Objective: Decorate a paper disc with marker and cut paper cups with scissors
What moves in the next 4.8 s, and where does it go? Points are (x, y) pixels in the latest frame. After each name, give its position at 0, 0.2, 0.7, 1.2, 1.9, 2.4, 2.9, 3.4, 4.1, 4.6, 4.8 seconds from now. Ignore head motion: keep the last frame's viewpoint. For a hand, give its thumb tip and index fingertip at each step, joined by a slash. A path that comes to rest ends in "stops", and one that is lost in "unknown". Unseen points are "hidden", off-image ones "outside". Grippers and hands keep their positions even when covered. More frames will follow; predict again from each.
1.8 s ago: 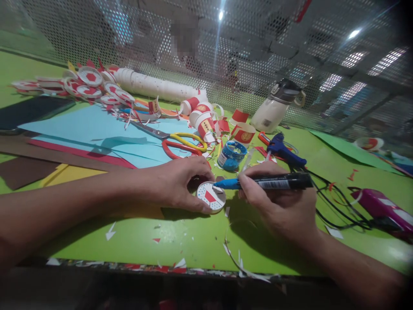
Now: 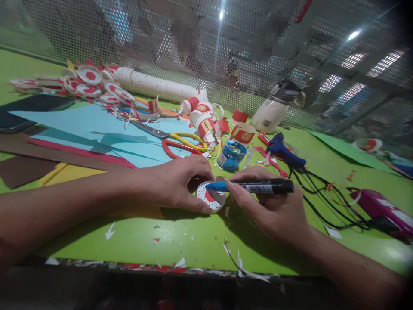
black marker with blue tip: (250, 186) (250, 189) (265, 184) (255, 184) (253, 188) (268, 181) (259, 182) (255, 182) (260, 181) (254, 180) (254, 176)
right hand: (229, 186)/(232, 189) (229, 187)/(231, 190) (238, 179)/(241, 181) (234, 183)/(235, 185) (232, 187)/(235, 192) (243, 175)/(247, 180) (235, 180)/(240, 185) (234, 179)/(238, 186) (237, 176)/(241, 183) (231, 179)/(237, 186) (231, 176)/(238, 184)

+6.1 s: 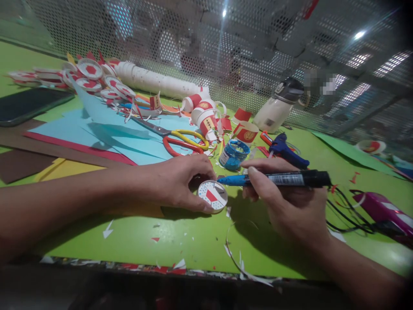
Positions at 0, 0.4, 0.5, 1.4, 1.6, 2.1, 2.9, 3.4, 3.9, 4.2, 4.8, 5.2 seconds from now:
black marker with blue tip: (274, 179) (266, 182) (264, 181) (257, 183) (257, 183) (257, 188) (257, 180) (266, 180) (261, 180) (259, 179) (253, 171) (282, 169)
right hand: (247, 174)/(243, 169) (240, 182)/(237, 180) (239, 183)/(236, 178) (234, 186)/(233, 182) (234, 187)/(232, 182) (232, 191)/(230, 190) (236, 181)/(236, 179) (238, 180)/(240, 179) (235, 184)/(236, 181) (233, 183)/(235, 182) (229, 174)/(233, 182) (254, 166)/(254, 179)

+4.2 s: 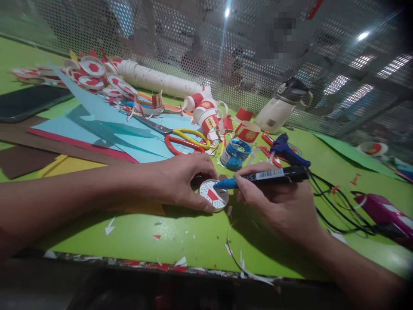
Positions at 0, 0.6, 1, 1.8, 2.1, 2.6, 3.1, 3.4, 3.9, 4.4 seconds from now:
black marker with blue tip: (261, 178) (255, 171) (285, 169) (317, 142) (296, 137) (257, 141) (264, 137) (265, 138) (332, 130) (276, 168)
left hand: (215, 209)/(216, 191) (215, 208)/(216, 188) (216, 210)/(213, 188) (213, 208)/(221, 186) (212, 208)/(222, 187) (216, 209)/(223, 184) (216, 209)/(225, 185) (213, 210)/(224, 185) (215, 208)/(221, 189) (214, 212)/(210, 184)
right hand: (235, 182)/(237, 181) (230, 173)/(235, 181) (257, 166)/(256, 178) (296, 138)/(288, 133) (291, 133)/(273, 133) (242, 140)/(246, 158) (247, 137)/(244, 146) (246, 138)/(247, 151) (323, 117)/(305, 134) (246, 168)/(248, 175)

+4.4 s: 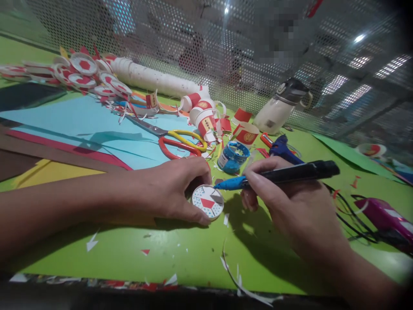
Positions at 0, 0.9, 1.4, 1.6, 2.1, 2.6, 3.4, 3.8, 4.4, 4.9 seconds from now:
black marker with blue tip: (276, 177) (255, 185) (254, 186) (254, 185) (255, 185) (260, 184) (255, 185) (253, 193) (279, 187) (261, 184)
left hand: (209, 221)/(206, 190) (212, 222)/(206, 193) (213, 222)/(206, 192) (212, 221)/(205, 192) (212, 219)/(209, 200) (212, 221)/(206, 196) (213, 220)/(206, 196) (210, 218)/(205, 196) (211, 220)/(208, 194) (211, 221)/(207, 193)
right hand: (244, 175)/(245, 183) (228, 187)/(228, 186) (226, 188)/(227, 186) (225, 188)/(226, 187) (230, 184)/(231, 185) (231, 184)/(233, 185) (227, 186)/(229, 186) (224, 195)/(224, 195) (238, 183)/(240, 182) (231, 185)/(231, 186)

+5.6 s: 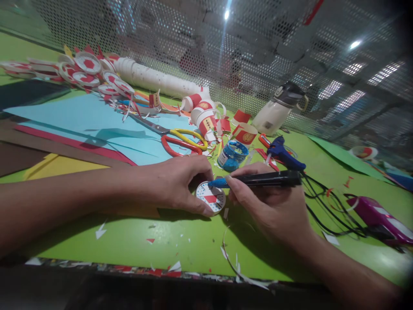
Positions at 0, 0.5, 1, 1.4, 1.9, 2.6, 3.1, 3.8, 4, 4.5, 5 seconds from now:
black marker with blue tip: (255, 180) (253, 182) (263, 180) (258, 181) (256, 180) (254, 187) (273, 185) (259, 182) (256, 182) (253, 183) (250, 184)
right hand: (230, 181)/(231, 182) (229, 182)/(232, 185) (233, 180)/(236, 183) (230, 181)/(233, 181) (230, 181)/(233, 183) (228, 182)/(233, 194) (242, 179)/(242, 183) (234, 184)/(231, 183) (232, 186)/(229, 182) (230, 186)/(227, 182) (223, 190)/(223, 185)

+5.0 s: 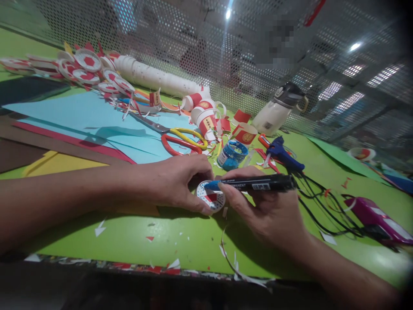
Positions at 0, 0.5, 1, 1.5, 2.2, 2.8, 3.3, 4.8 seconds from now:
black marker with blue tip: (250, 183) (266, 185) (259, 179) (255, 180) (252, 186) (260, 181) (256, 180) (277, 180)
right hand: (222, 189)/(222, 184) (235, 186)/(237, 181) (233, 182)/(234, 179) (230, 182)/(230, 180) (224, 188)/(227, 186) (233, 181)/(236, 181) (230, 182)/(232, 181) (246, 175)/(242, 169)

